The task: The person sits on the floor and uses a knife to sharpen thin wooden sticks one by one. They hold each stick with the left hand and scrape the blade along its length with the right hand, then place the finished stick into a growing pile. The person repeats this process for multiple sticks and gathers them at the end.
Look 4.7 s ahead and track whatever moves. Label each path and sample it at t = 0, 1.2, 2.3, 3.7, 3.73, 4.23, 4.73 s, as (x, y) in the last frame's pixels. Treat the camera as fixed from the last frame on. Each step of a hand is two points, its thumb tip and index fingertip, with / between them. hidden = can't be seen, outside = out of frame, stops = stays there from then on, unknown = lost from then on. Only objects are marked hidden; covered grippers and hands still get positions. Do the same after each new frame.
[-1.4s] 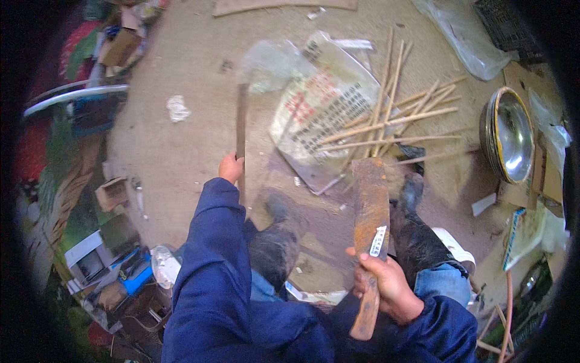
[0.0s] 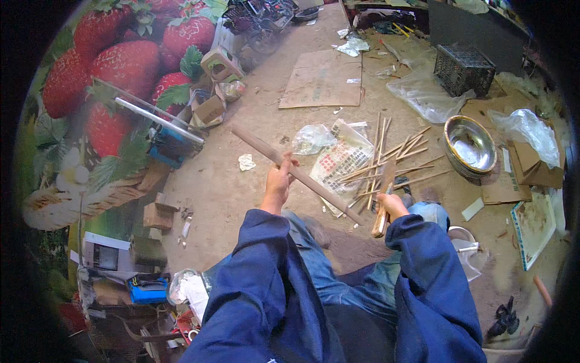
rusty cleaver with wooden handle: (385, 195) (313, 183) (309, 195) (317, 188) stops
wide brown bamboo strip: (295, 173) (324, 205) (322, 203) (326, 201) stops
left hand: (288, 158)/(291, 155) (323, 196)/(328, 188) (322, 202)/(328, 191) (327, 200)/(334, 197) stops
right hand: (378, 195)/(377, 200) (339, 219)/(333, 202) (338, 232)/(331, 206) (340, 228)/(338, 210) stops

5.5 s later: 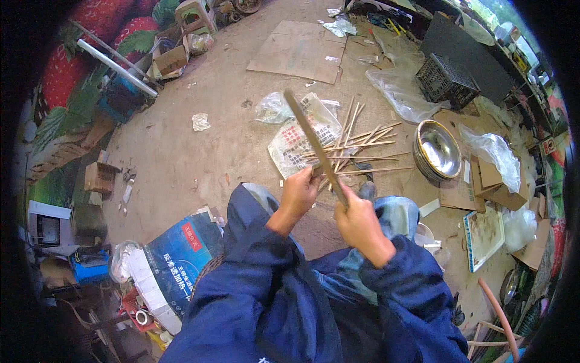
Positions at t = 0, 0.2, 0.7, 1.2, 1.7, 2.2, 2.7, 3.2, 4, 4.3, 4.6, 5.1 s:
rusty cleaver with wooden handle: (322, 156) (322, 151) (318, 155) (315, 147) (316, 163) (338, 129) (318, 157) (322, 172) (315, 173) (314, 180) (306, 177) (302, 176)
wide brown bamboo strip: (316, 172) (313, 169) (307, 165) (307, 165) (307, 173) (310, 150) (315, 176) (318, 180) (315, 173) (318, 170) (315, 169) (310, 168)
left hand: (319, 175)/(316, 173) (316, 172)/(314, 169) (310, 170)/(306, 167) (312, 172)/(306, 170) (307, 180)/(306, 171) (308, 163)/(305, 160) (305, 155)/(301, 144) (321, 157)/(318, 153) (313, 156)/(311, 151) (320, 166)/(321, 160) (310, 161)/(310, 154) (294, 146)/(299, 149)
right hand: (339, 201)/(335, 177) (338, 204)/(333, 179) (323, 194)/(325, 178) (327, 188)/(329, 179) (323, 198)/(326, 186) (357, 184)/(350, 166) (333, 188)/(333, 181) (326, 207)/(327, 197) (323, 204)/(323, 202) (320, 213)/(319, 212) (317, 209)/(317, 207) (310, 210)/(312, 208)

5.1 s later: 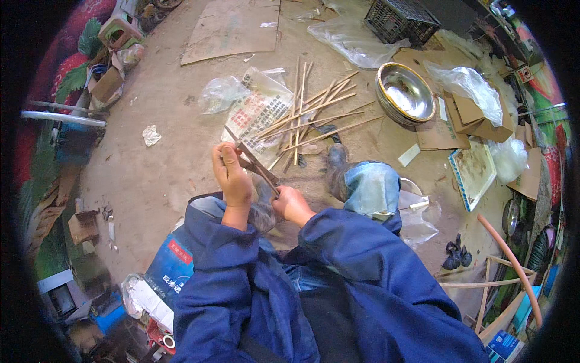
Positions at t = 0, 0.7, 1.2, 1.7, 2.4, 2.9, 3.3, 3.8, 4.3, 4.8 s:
rusty cleaver with wooden handle: (256, 165) (260, 166) (272, 171) (268, 166) (263, 164) (260, 158) (266, 164) (249, 107) (253, 141) (245, 142)
wide brown bamboo strip: (252, 165) (257, 158) (266, 152) (265, 153) (258, 151) (252, 146) (258, 158) (264, 164) stops
left hand: (227, 148)/(234, 147) (231, 132)/(241, 141) (248, 124)/(254, 138) (243, 129)/(249, 141) (234, 123)/(241, 129) (234, 160)/(225, 153) (267, 167)/(264, 170) (272, 169)/(268, 168) stops
right hand: (275, 200)/(277, 196) (284, 193)/(283, 186) (286, 194)/(285, 182) (294, 187)/(291, 175) (287, 186)/(283, 176) (286, 182)/(282, 173) (289, 186)/(285, 175) (272, 158)/(264, 143) (282, 189)/(273, 160) (281, 188)/(269, 158)

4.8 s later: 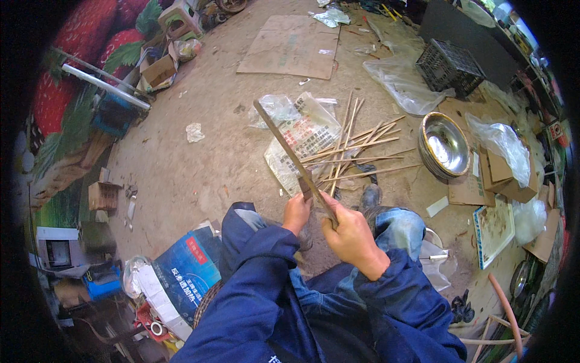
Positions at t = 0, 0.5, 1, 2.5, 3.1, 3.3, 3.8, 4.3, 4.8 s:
rusty cleaver with wooden handle: (302, 171) (295, 173) (309, 167) (318, 178) (321, 173) (321, 184) (341, 167) (387, 157) (437, 152)
wide brown bamboo strip: (305, 193) (304, 190) (315, 193) (314, 193) (317, 186) (318, 194) (337, 167) (371, 152) (404, 145)
left hand: (311, 199)/(309, 198) (311, 199)/(308, 198) (318, 198)/(316, 194) (319, 199)/(315, 196) (321, 193)/(318, 190) (320, 201)/(315, 201) (334, 198)/(326, 198) (350, 202)/(344, 200) (365, 188)/(363, 181)
right hand: (326, 221)/(321, 191) (324, 224)/(321, 192) (342, 224)/(335, 194) (337, 224)/(338, 210) (336, 214)/(336, 203) (334, 220)/(334, 209) (341, 204)/(341, 197) (383, 187)/(384, 188) (429, 171)/(426, 171)

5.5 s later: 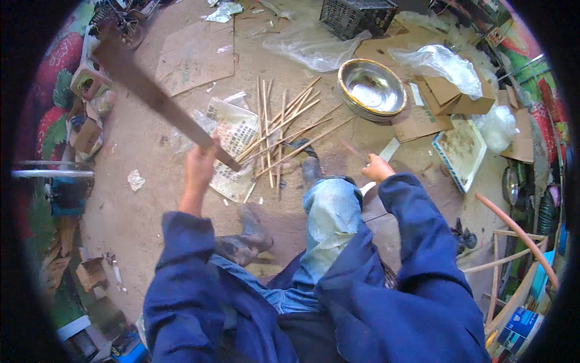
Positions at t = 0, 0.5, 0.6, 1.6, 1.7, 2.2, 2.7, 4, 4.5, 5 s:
rusty cleaver with wooden handle: (362, 158) (349, 174) (349, 174) hidden hidden hidden (347, 170) stops
wide brown bamboo strip: (181, 120) (208, 184) (227, 187) (210, 208) (215, 210) (212, 211) (205, 217) (215, 203) (234, 199) (234, 195)
left hand: (213, 145)/(215, 142) (239, 198)/(239, 190) (242, 195)/(241, 189) (204, 193)/(203, 187) (209, 199)/(205, 192) (202, 198)/(198, 196) (193, 195)/(200, 200) (201, 165)/(208, 174) (215, 156)/(222, 162) (220, 152)/(221, 159)
right hand: (364, 169)/(368, 163) (359, 186)/(360, 184) (362, 185)/(362, 181) (214, 190)/(211, 182) (218, 196)/(214, 187) (217, 196)/(215, 192) (207, 205)/(206, 203) (249, 141)/(250, 157) (221, 174)/(224, 160) (228, 161)/(230, 156)

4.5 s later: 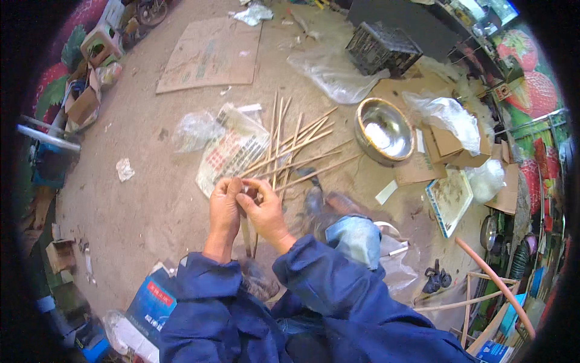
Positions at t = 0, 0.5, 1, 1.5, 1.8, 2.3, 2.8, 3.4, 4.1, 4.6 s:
wide brown bamboo strip: (247, 227) (246, 221) (243, 218) (242, 226) (231, 228) (250, 213) (247, 226) (304, 163) (301, 189) hidden
bunch of thin bamboo sticks: (288, 147) (288, 147) (288, 147) (288, 147) (288, 147) (288, 147) (288, 147) (288, 147) (288, 161) (302, 165)
left hand: (234, 177)/(239, 184) (238, 172)/(237, 180) (237, 171)/(236, 179) (228, 181)/(237, 197) (212, 190)/(221, 208) (226, 183)/(232, 197) (238, 185)/(242, 189) (244, 194)/(244, 195) (264, 170)/(254, 165) (286, 192)/(275, 189)
right hand: (237, 197)/(242, 183) (246, 185)/(249, 180) (246, 184)/(246, 177) (243, 196)/(243, 192) (233, 203)/(232, 205) (260, 185)/(258, 204) (252, 202)/(250, 199) (320, 136)/(314, 144) (318, 178)/(323, 186) (302, 172)/(302, 176)

